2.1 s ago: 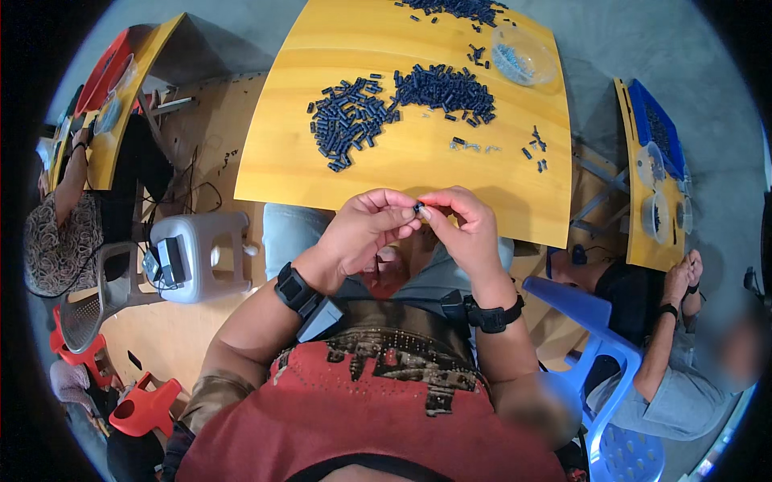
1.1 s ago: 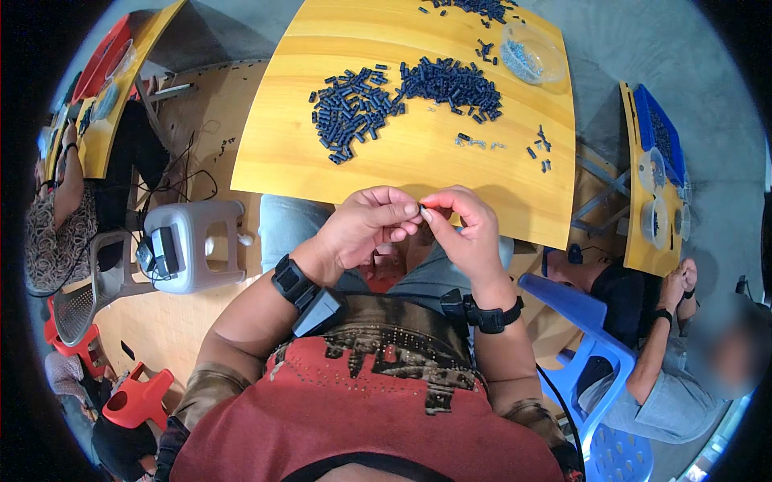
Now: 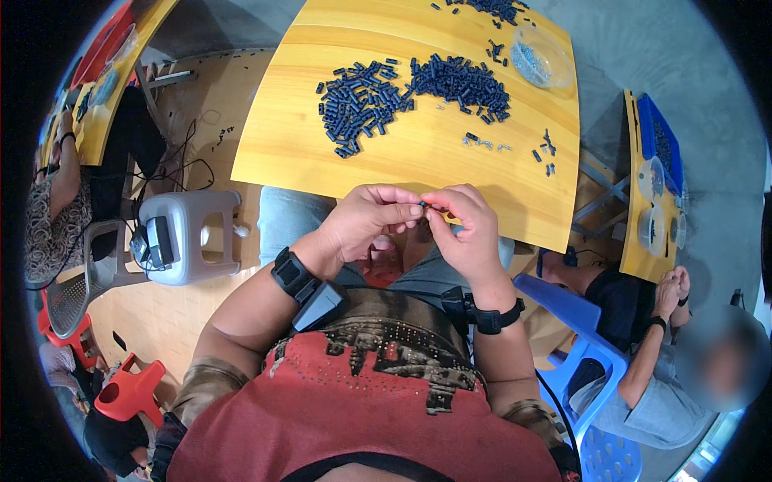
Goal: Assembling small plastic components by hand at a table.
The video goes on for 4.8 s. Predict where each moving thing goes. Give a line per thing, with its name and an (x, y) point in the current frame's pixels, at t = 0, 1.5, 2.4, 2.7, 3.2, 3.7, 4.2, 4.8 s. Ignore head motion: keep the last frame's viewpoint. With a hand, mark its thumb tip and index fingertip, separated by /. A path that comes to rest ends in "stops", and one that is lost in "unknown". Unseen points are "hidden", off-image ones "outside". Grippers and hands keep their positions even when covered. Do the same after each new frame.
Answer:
small dark blue plastic housing: (423, 206) (414, 193) (416, 193) (413, 190) (411, 200) (420, 215) (422, 225) (419, 225)
tiny pale blue insert: hidden hidden hidden hidden (438, 173) (425, 217) (427, 225) hidden
left hand: (415, 208)/(418, 207) (400, 195)/(407, 199) (406, 197)/(409, 202) (403, 194)/(408, 199) (404, 203)/(407, 206) (417, 224)/(418, 220) (413, 233)/(414, 227) (411, 233)/(412, 229)
right hand: (430, 216)/(429, 202) (451, 151)/(453, 145) (448, 128)/(451, 130) (437, 152)/(441, 154) (442, 178)/(444, 175) (434, 222)/(436, 217) (436, 235)/(438, 229) (432, 232)/(434, 228)

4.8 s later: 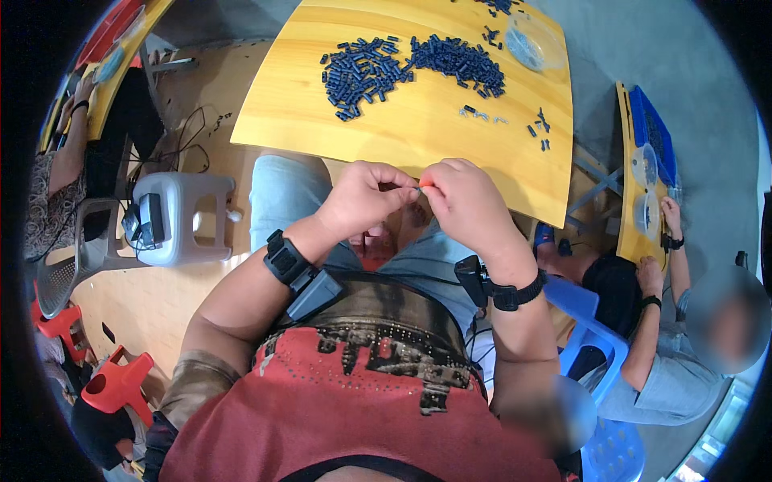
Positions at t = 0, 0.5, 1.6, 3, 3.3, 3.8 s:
small dark blue plastic housing: (416, 188) (428, 172) (433, 186) hidden (422, 193) (418, 191)
left hand: (407, 198)/(408, 195) (419, 172)/(423, 176) (422, 185)/(427, 190) (415, 160)/(436, 172) (457, 292)/(512, 284) (501, 448)/(579, 395)
right hand: (430, 193)/(431, 190) (427, 182)/(426, 168) (426, 199)/(436, 177) (439, 192)/(452, 178) (417, 205)/(427, 192) (412, 205)/(422, 189)

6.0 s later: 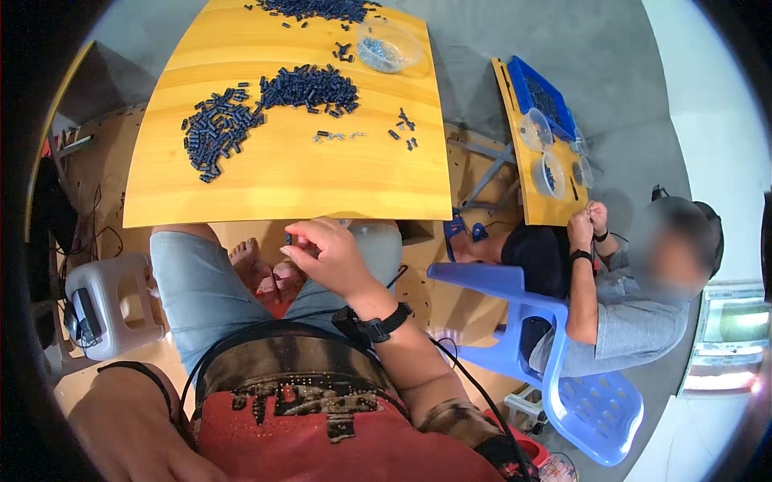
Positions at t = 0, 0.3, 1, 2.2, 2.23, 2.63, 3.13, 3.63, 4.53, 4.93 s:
small dark blue plastic housing: (288, 240) (295, 226) (291, 222) (293, 217) (294, 218) (298, 225) (278, 193) (263, 176) stops
right hand: (287, 251)/(291, 231) (292, 239)/(296, 217) (289, 235)/(290, 216) (293, 233)/(294, 211) (293, 233)/(294, 212) (296, 237)/(296, 220) (331, 188)/(332, 175) (352, 117)/(354, 115) (346, 124)/(344, 118) (350, 158)/(346, 151)

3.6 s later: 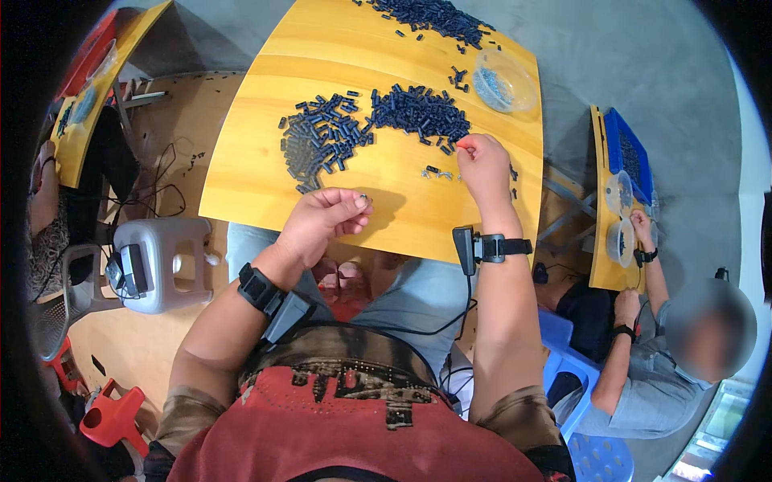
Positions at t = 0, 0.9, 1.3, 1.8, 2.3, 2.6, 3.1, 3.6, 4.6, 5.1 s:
small dark blue plastic housing: (364, 198) (365, 201) (366, 202) (356, 203) (361, 199) (364, 198) (356, 197) (367, 296) (375, 331) (379, 333)
tiny pale blue insert with spring: hidden hidden (437, 208) (437, 208) hidden hidden hidden hidden (385, 328) (384, 331)
left hand: (358, 202)/(363, 204) (361, 207)/(364, 208) (362, 208)/(365, 208) (351, 208)/(358, 205) (354, 204)/(362, 202) (357, 203)/(365, 202) (351, 204)/(357, 199) (358, 297)/(362, 295) (369, 339)/(373, 331) (373, 340)/(378, 332)
right hand: (460, 150)/(462, 149) (453, 156)/(452, 150) (452, 195)/(450, 187) (454, 210)/(453, 203) (363, 307)/(367, 298) (357, 313)/(360, 306) (360, 308)/(359, 304) (379, 302)/(377, 295) (393, 332)/(388, 322) (388, 335)/(386, 327)

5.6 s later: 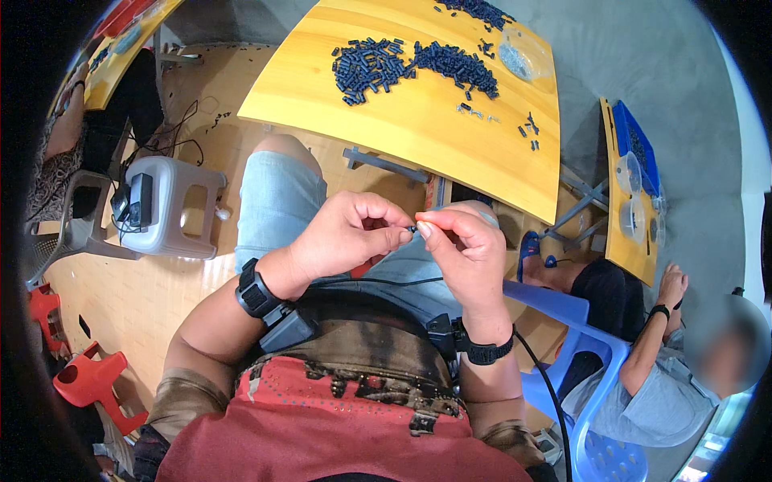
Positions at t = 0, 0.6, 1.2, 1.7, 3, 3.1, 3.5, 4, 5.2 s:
small dark blue plastic housing: (411, 228) (407, 225) (409, 223) (405, 220) (406, 199) (406, 199) (405, 207) (406, 211) (405, 214)
left hand: (404, 240)/(407, 234) (401, 234)/(401, 232) (403, 232)/(399, 227) (398, 229)/(398, 226) (397, 206)/(399, 210) (398, 205)/(400, 210) (399, 213)/(401, 216) (401, 214)/(404, 222) (400, 222)/(403, 232)
right hand: (422, 229)/(422, 221) (418, 225)/(418, 218) (416, 222)/(417, 218) (413, 219)/(414, 214) (406, 224)/(407, 192) (399, 228)/(406, 190) (397, 233)/(406, 198) (397, 234)/(406, 203) (404, 235)/(405, 214)

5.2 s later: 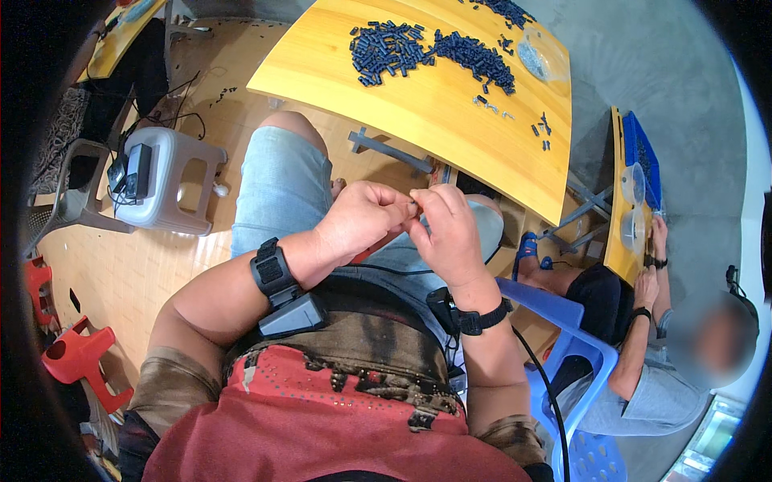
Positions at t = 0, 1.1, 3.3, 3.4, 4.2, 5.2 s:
small dark blue plastic housing: (414, 202) (426, 162) stops
left hand: (407, 210)/(410, 221) (423, 165)/(424, 173) (415, 172)/(422, 181) (415, 172)/(422, 180) (413, 162)/(421, 169) (418, 170)/(425, 177)
right hand: (411, 223)/(415, 202) (422, 181)/(432, 161) stops

